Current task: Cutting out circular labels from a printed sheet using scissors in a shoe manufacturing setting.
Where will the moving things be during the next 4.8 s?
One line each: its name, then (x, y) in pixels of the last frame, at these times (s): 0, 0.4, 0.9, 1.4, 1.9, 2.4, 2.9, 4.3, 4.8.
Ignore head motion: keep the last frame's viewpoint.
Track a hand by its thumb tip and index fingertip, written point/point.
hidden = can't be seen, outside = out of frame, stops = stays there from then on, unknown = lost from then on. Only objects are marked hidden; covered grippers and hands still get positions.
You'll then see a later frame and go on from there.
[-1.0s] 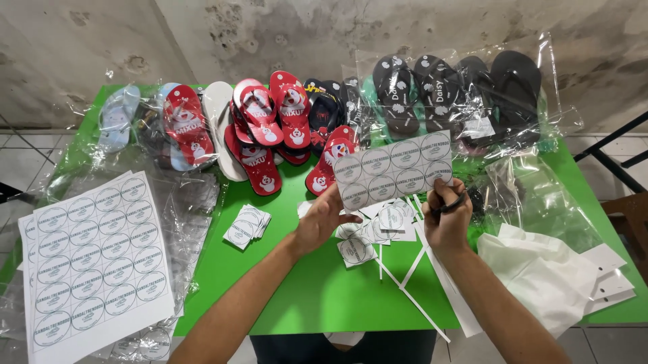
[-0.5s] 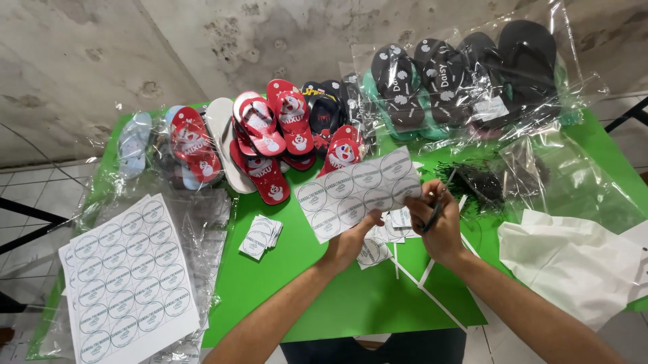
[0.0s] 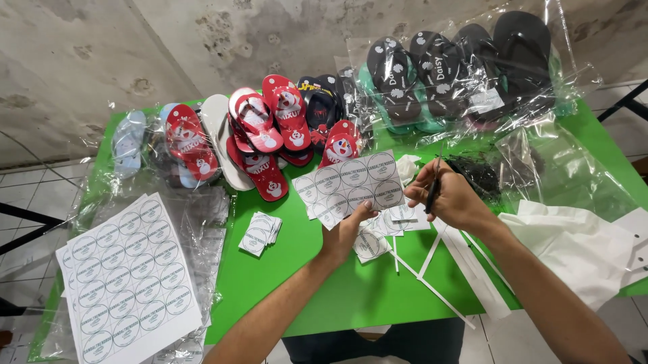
black-handled scissors: (433, 192) (422, 228) (403, 251) (388, 250) (385, 248) (386, 252) stops
left hand: (375, 191)/(369, 193) (374, 204)/(360, 201) (366, 190)/(367, 194) (369, 199)/(368, 199) (367, 205)/(374, 211) (369, 207)/(366, 207) (371, 201)/(369, 209) (365, 202)/(364, 208) (364, 202)/(367, 210)
right hand: (405, 190)/(418, 182) (391, 243)/(399, 209) (375, 259)/(385, 254) (363, 256)/(371, 253) (361, 257)/(372, 241) (362, 262)/(377, 249) (366, 259)/(377, 246) (369, 262)/(384, 249) (368, 256)/(382, 250)

